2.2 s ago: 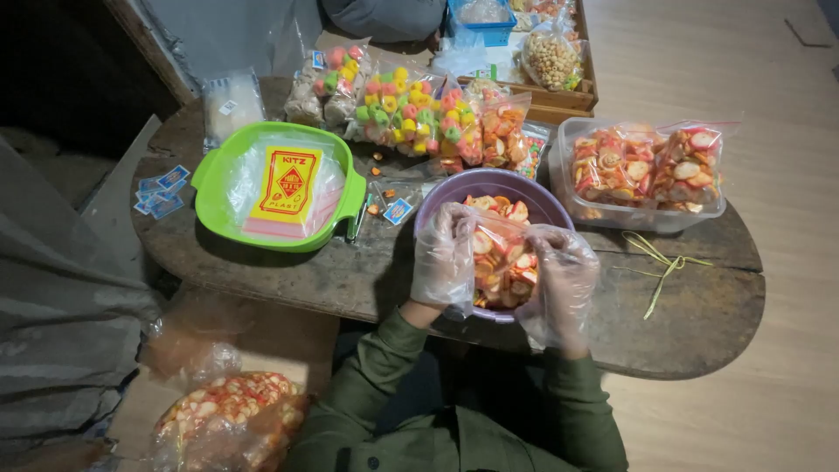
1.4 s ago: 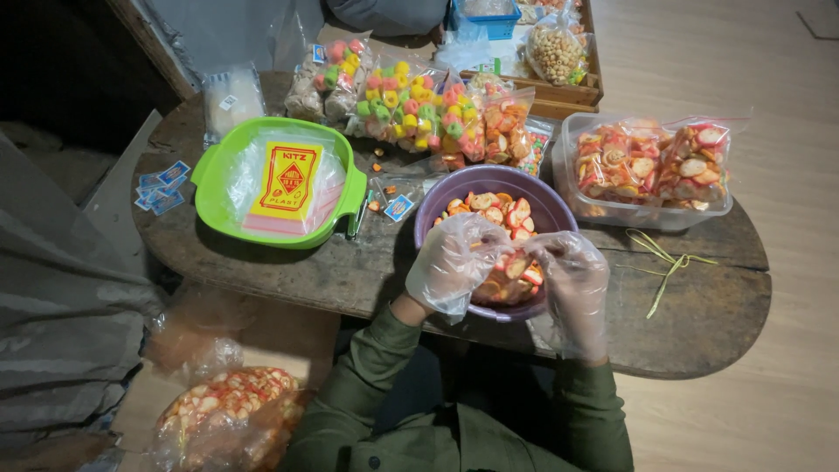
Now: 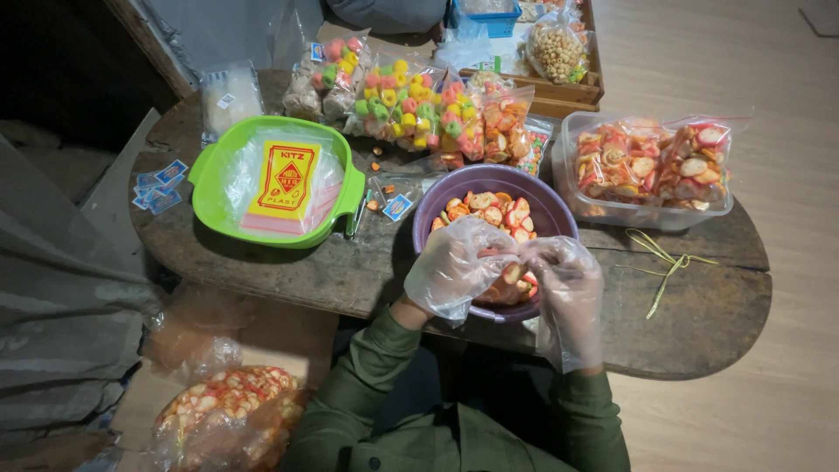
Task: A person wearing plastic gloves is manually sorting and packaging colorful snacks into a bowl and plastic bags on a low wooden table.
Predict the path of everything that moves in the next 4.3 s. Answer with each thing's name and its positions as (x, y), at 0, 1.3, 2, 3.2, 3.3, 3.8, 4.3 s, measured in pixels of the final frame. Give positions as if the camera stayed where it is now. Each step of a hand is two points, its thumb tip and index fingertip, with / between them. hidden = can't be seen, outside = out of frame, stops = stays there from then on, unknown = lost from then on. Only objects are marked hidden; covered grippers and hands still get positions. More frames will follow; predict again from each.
filled zip bag of red-orange crackers: (510, 279) (508, 279) (509, 280) (507, 286) (508, 286) (508, 277) (510, 261)
left hand: (524, 262)/(508, 245) (504, 266)/(499, 251) (504, 264)/(499, 257) (500, 272)/(502, 256) (498, 268)/(499, 255) (489, 264)/(486, 255) (486, 238)/(490, 233)
right hand: (518, 256)/(521, 255) (529, 252)/(534, 250) (518, 258)/(524, 258) (510, 267)/(521, 267) (520, 263)/(523, 265) (534, 250)/(541, 256) (525, 247)/(522, 222)

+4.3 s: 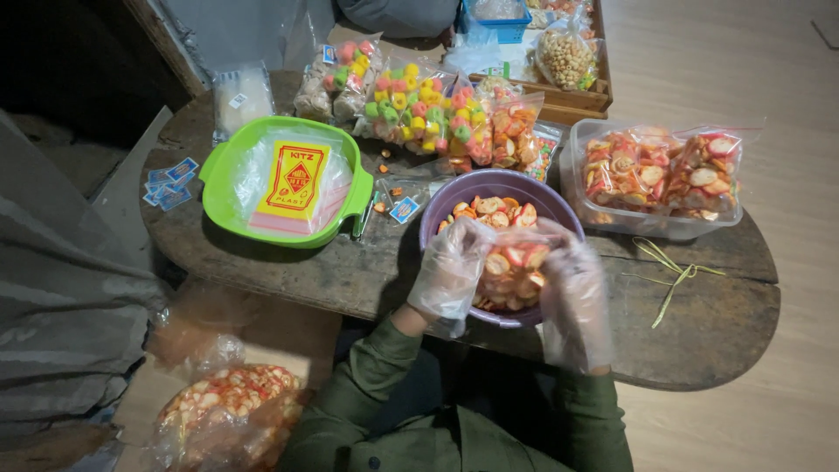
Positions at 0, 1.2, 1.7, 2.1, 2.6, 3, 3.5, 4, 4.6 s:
filled zip bag of red-orange crackers: (515, 265) (533, 230) (661, 212) (704, 150) (692, 151) (673, 159) stops
left hand: (490, 242)/(494, 237) (518, 269)/(505, 227) (494, 264)/(498, 239) (494, 265)/(499, 245) (489, 265)/(495, 251) (466, 267)/(471, 257) (308, 198)/(318, 201) (297, 210)/(312, 191) (295, 186)/(292, 178)
right hand: (529, 252)/(527, 227) (497, 279)/(520, 245) (632, 239)/(652, 232) (681, 171)/(694, 179) (665, 179)/(695, 168) (683, 208)/(735, 191) (587, 259)/(575, 269) (578, 272)/(570, 267) (580, 274)/(569, 271)

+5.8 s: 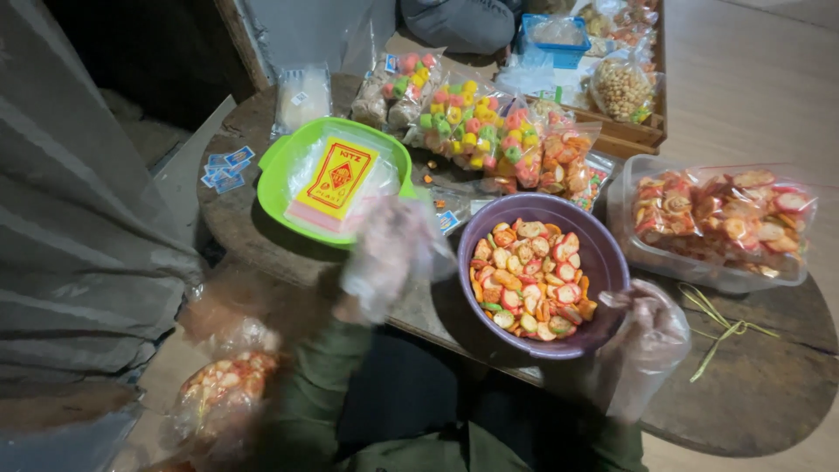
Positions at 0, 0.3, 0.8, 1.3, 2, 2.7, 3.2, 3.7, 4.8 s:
clear plastic zip bag: (422, 239) (522, 259) (545, 269) (549, 275) (556, 283) (561, 278) (563, 267) (566, 273) (552, 283)
left hand: (392, 265)/(413, 211) (524, 275)/(526, 274) (558, 303)/(556, 293) (564, 307)/(558, 305) (550, 312)/(551, 303) (561, 317)/(561, 298) (568, 323)/(573, 305) (550, 325)/(558, 317) (561, 320)/(555, 324)
right hand: (640, 308)/(629, 285) (543, 314)/(558, 299) (556, 303)/(566, 297) (554, 307)/(562, 306) (571, 307)/(572, 300) (590, 304)/(584, 302) (579, 312)/(580, 311) (570, 326)/(576, 317) (559, 303)/(572, 290)

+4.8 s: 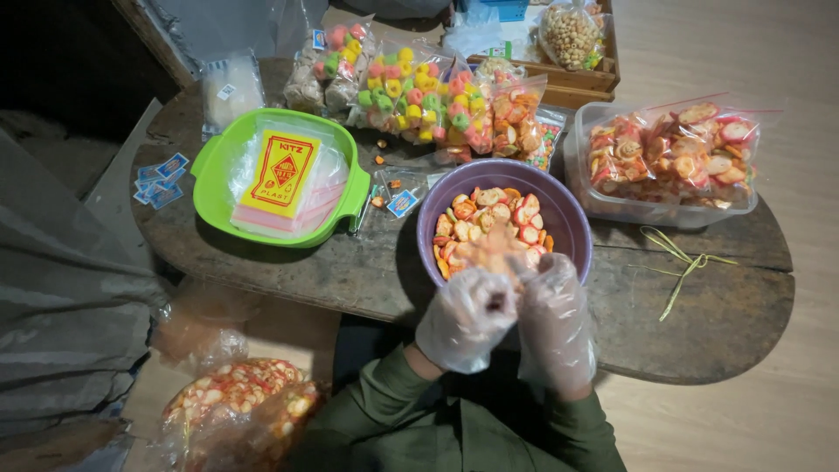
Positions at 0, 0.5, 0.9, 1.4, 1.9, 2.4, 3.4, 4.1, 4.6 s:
clear plastic zip bag: (501, 254) (523, 236) (507, 250) (506, 260) (512, 262) (513, 268) (499, 254) (473, 214) (476, 211)
left hand: (512, 291)/(506, 296) (529, 300)/(530, 287) (485, 262)/(485, 219) (472, 255)/(469, 242) (493, 268)/(486, 255) (490, 280)/(485, 259) (540, 272)/(537, 243) (505, 229)/(492, 184) (501, 222)/(492, 183)
right hand: (512, 273)/(522, 257) (529, 281)/(549, 257) (559, 293)/(548, 271) (557, 297)/(523, 282) (513, 286)/(522, 265) (530, 295)/(529, 261) (533, 275)/(532, 260) (482, 277)/(503, 240) (483, 287)/(476, 264)

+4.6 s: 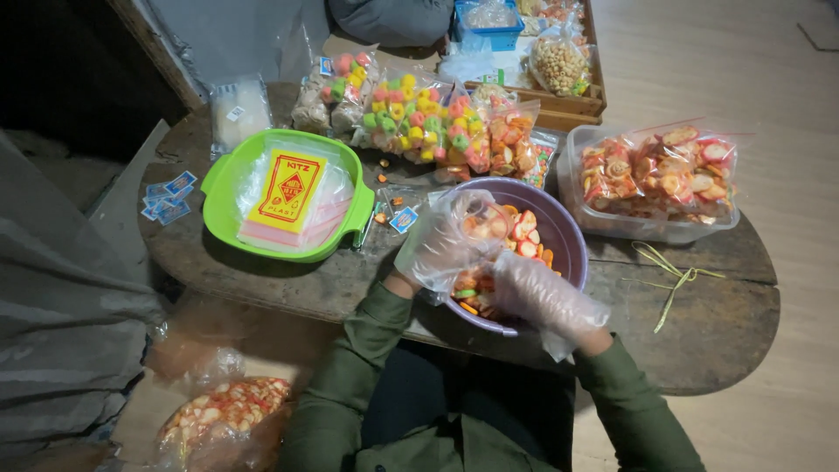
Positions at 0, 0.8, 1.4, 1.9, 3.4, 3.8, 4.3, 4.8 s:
clear plastic zip bag: (475, 228) (500, 249) (511, 244) (509, 246) (539, 239) (538, 255) (522, 248) (525, 251)
left hand: (498, 239)/(490, 202) (517, 268)/(502, 222) (503, 267)/(504, 220) (509, 267)/(503, 222) (507, 267)/(499, 213) (511, 278)/(496, 217) (474, 243)/(478, 235) (502, 264)/(503, 219)
right hand: (482, 302)/(474, 280) (515, 261)/(520, 242) (539, 230)/(524, 207) (525, 235)/(520, 226) (574, 218)/(580, 230) (550, 240)/(574, 242) (576, 217)/(572, 233) (560, 233)/(565, 247)

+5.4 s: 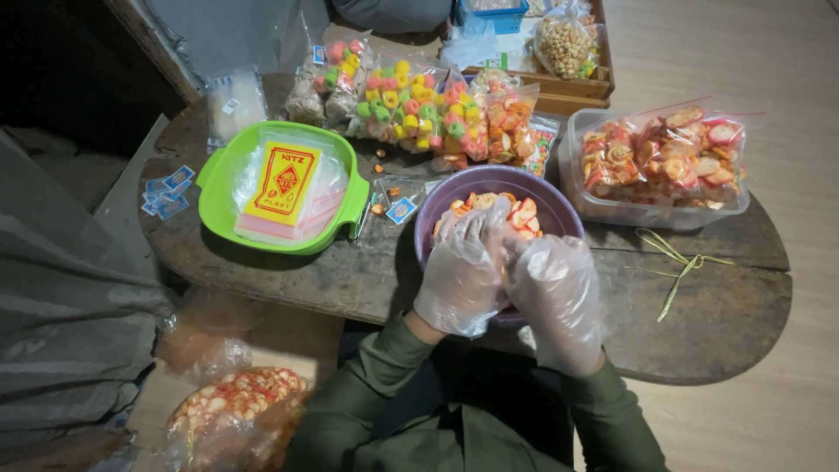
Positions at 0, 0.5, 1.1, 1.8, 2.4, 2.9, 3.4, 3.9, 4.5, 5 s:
clear plastic zip bag: (501, 246) (474, 241) (452, 229) (486, 240) (502, 234) (498, 238) (501, 246) stops
left hand: (521, 261)/(512, 209) (515, 256)/(486, 216) (484, 249)/(443, 166) (509, 255)/(492, 216) (512, 261)/(493, 200) (497, 269)/(491, 197) (479, 250)/(482, 228) (473, 241)/(478, 232) (460, 257)/(474, 230) (488, 265)/(474, 207)
right hand: (501, 253)/(514, 258) (551, 236)/(541, 232) (482, 295)/(476, 280) (526, 251)/(524, 233) (520, 228)/(499, 211) (514, 239)/(503, 215) (537, 255)/(544, 252) (541, 270)/(542, 263) (535, 280)/(537, 262) (551, 268)/(556, 272)

